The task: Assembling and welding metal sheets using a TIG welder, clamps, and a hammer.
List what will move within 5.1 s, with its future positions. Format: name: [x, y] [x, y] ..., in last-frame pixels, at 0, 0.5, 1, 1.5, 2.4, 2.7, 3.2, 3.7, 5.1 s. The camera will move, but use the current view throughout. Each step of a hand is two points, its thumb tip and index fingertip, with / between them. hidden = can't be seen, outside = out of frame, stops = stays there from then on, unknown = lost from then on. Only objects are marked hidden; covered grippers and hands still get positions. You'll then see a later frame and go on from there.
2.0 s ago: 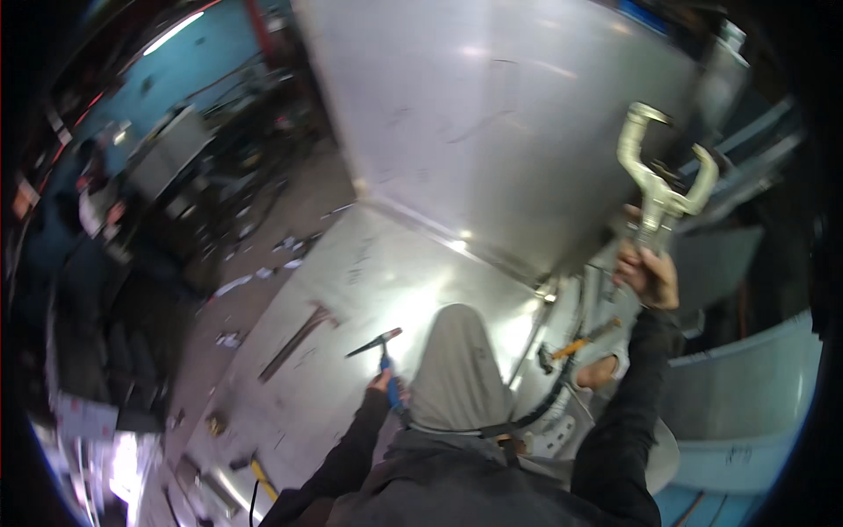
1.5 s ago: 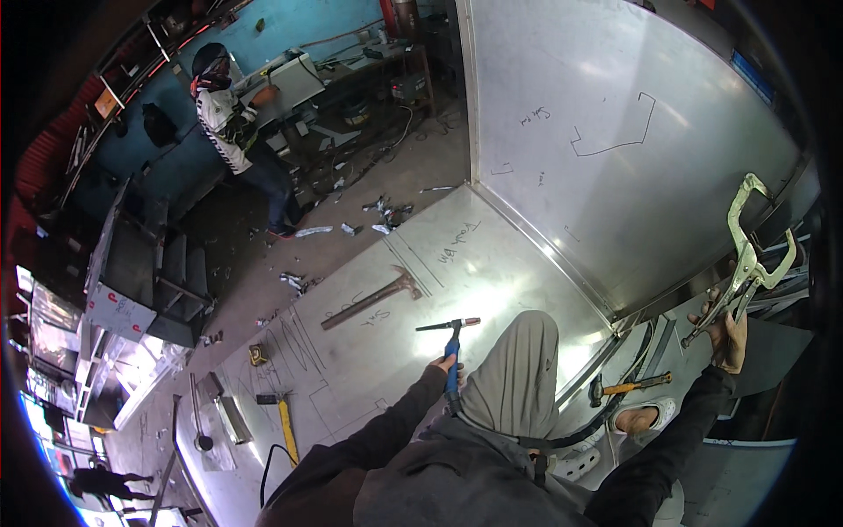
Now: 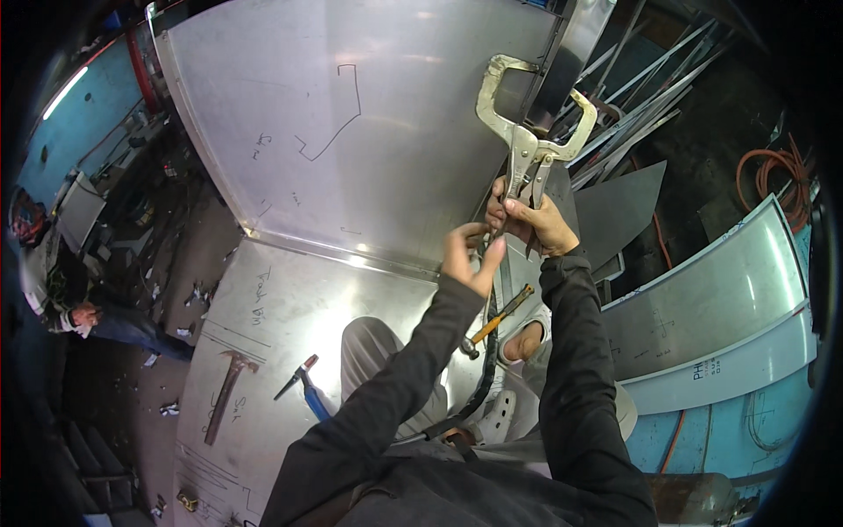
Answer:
blue-handled TIG welding torch: [312, 397] [312, 397] [317, 343] [438, 157] [479, 138] [482, 140] [482, 145] stops
left hand: [492, 249]/[467, 223] [311, 415]/[311, 421] [326, 359]/[317, 341] [449, 190]/[401, 132] [491, 158]/[442, 122] [495, 159]/[453, 126] [498, 164]/[457, 130] [497, 164]/[451, 134] [491, 160]/[449, 130]

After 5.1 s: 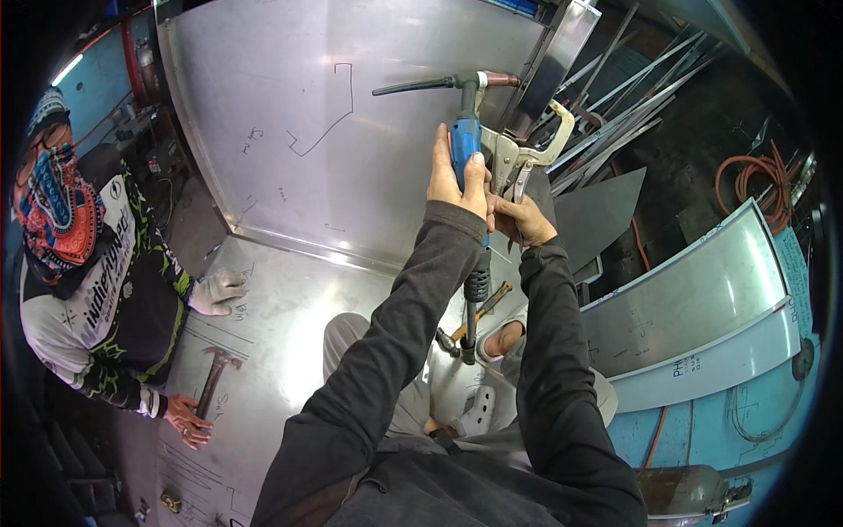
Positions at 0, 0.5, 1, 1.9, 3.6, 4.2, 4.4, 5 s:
blue-handled TIG welding torch: [465, 144] [600, 294] [458, 139] [488, 169] [461, 141] [473, 135] [472, 135] [435, 156]
left hand: [476, 157]/[438, 130] [585, 321]/[593, 233] [469, 151]/[436, 125] [499, 193]/[469, 142] [474, 156]/[426, 132] [484, 151]/[444, 125] [483, 149]/[441, 115] [453, 171]/[401, 149]

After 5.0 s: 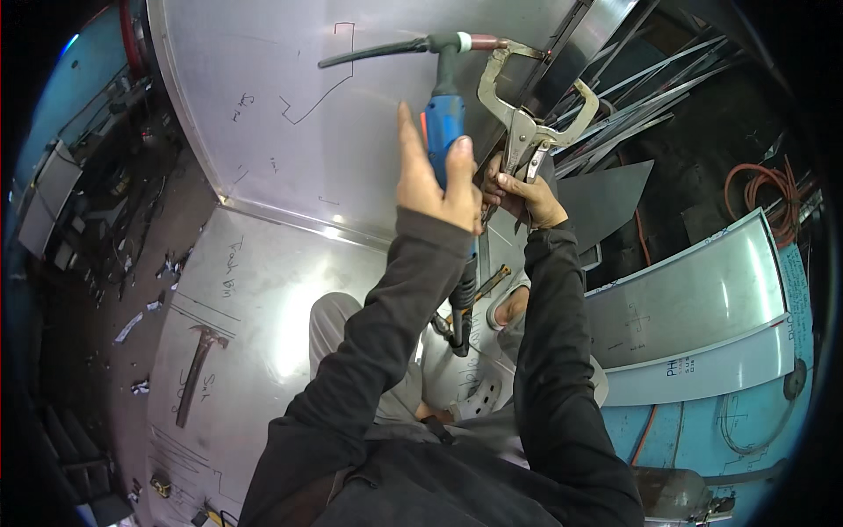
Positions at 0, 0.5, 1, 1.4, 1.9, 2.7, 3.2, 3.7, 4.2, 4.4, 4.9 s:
blue-handled TIG welding torch: [444, 126] [342, 261] [366, 256] [443, 178] [451, 171] [445, 179] [446, 180] [447, 181] [359, 261] [365, 267] [411, 242]
locking C-clamp pliers: [528, 134] [494, 177] [493, 193] [490, 190] [489, 199] [489, 199] [491, 199] [492, 199] [450, 237] [452, 247] [451, 248]
left hand: [464, 145]/[404, 117] [352, 273]/[326, 245] [373, 268]/[347, 237] [454, 192]/[415, 164] [458, 184]/[421, 156] [453, 187]/[433, 171] [457, 184]/[432, 167] [456, 188]/[426, 172] [364, 265]/[350, 247] [371, 274]/[358, 258] [417, 246]/[399, 233]
right hand: [502, 176]/[493, 173] [490, 216]/[462, 194] [489, 224]/[460, 208] [473, 217]/[462, 204] [477, 220]/[466, 221] [470, 227]/[465, 235] [471, 230]/[457, 214] [471, 229]/[460, 213] [447, 263]/[432, 246] [449, 268]/[434, 263] [446, 267]/[435, 265]

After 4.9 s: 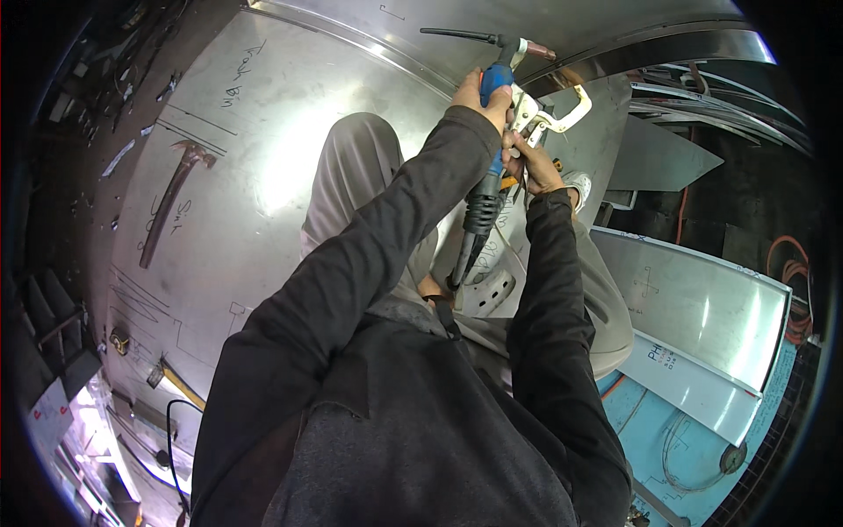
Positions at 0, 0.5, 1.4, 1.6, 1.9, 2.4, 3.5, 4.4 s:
blue-handled TIG welding torch: [495, 83] [483, 91] [446, 153] [449, 163] [441, 185] [395, 193] [432, 112] [447, 89]
locking C-clamp pliers: [529, 113] [520, 125] [524, 110] [522, 117] [553, 148] [500, 126] [531, 109] [521, 114]
left hand: [506, 90]/[480, 69] [496, 95]/[472, 82] [482, 167]/[460, 160] [481, 184]/[468, 173] [476, 219]/[460, 200] [437, 212]/[427, 194] [463, 121]/[444, 115] [466, 103]/[449, 96]
right hand: [516, 131]/[500, 124] [501, 141]/[492, 137] [521, 129]/[502, 119] [513, 145]/[502, 130] [535, 186]/[512, 154] [471, 153]/[469, 122] [512, 109]/[497, 88] [507, 115]/[488, 99]

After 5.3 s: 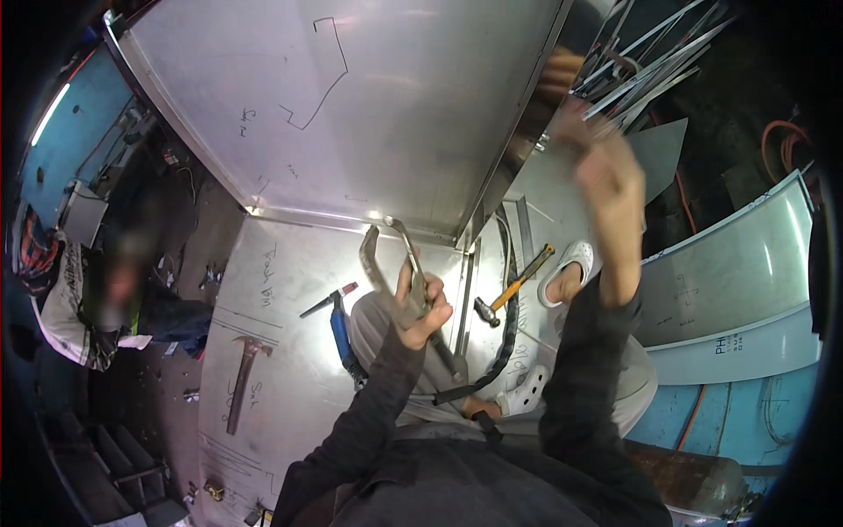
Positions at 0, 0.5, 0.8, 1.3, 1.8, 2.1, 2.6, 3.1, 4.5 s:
locking C-clamp pliers: [410, 300] [391, 393] [387, 398] [404, 387] [403, 344] [457, 238] [489, 234] [480, 239] [480, 245]
left hand: [447, 310]/[416, 249] [404, 395]/[425, 377] [403, 403]/[425, 393] [421, 408]/[433, 386] [431, 367]/[404, 328] [449, 282]/[421, 234] [485, 287]/[451, 234] [473, 312]/[444, 253] [487, 318]/[443, 259]
right hand: [575, 157]/[570, 118] [544, 133]/[515, 118] [505, 191]/[484, 190] [612, 27]/[554, 25] [486, 226]/[476, 234] [499, 240]/[463, 230] [506, 225]/[488, 224] [493, 231]/[477, 231] [470, 257]/[451, 251]

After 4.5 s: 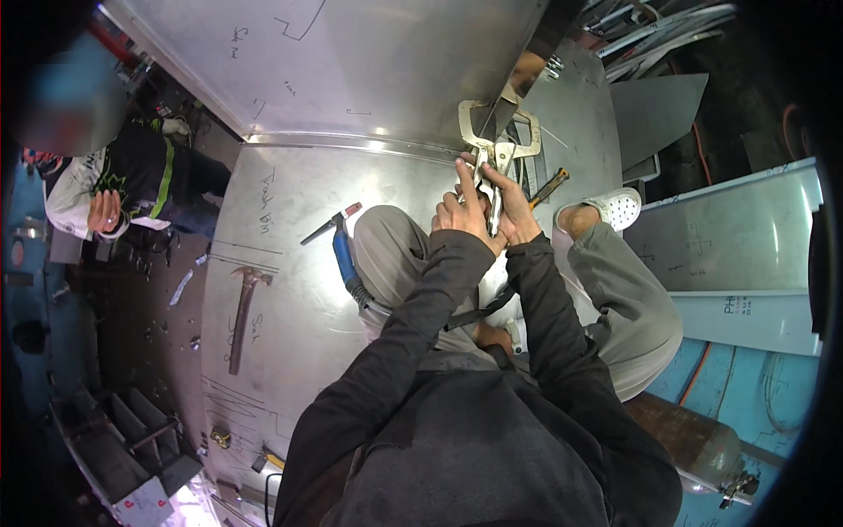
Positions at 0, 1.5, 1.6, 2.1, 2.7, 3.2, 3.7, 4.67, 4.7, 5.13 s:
left hand: [502, 232]/[455, 165] [462, 186]/[448, 198] [452, 172]/[470, 213] [441, 168]/[513, 217] [481, 192]/[513, 205] [477, 198]/[518, 201] [475, 195]/[526, 194] [472, 173]/[498, 210] [469, 172]/[491, 212] [349, 257]/[340, 266]
right hand: [484, 166]/[463, 160] [495, 162]/[475, 155] [493, 162]/[474, 155] [499, 152]/[477, 147] [493, 156]/[475, 149] [537, 130]/[533, 141] [499, 109]/[502, 105] [489, 182]/[469, 185] [487, 182]/[464, 183] [488, 180]/[476, 177]

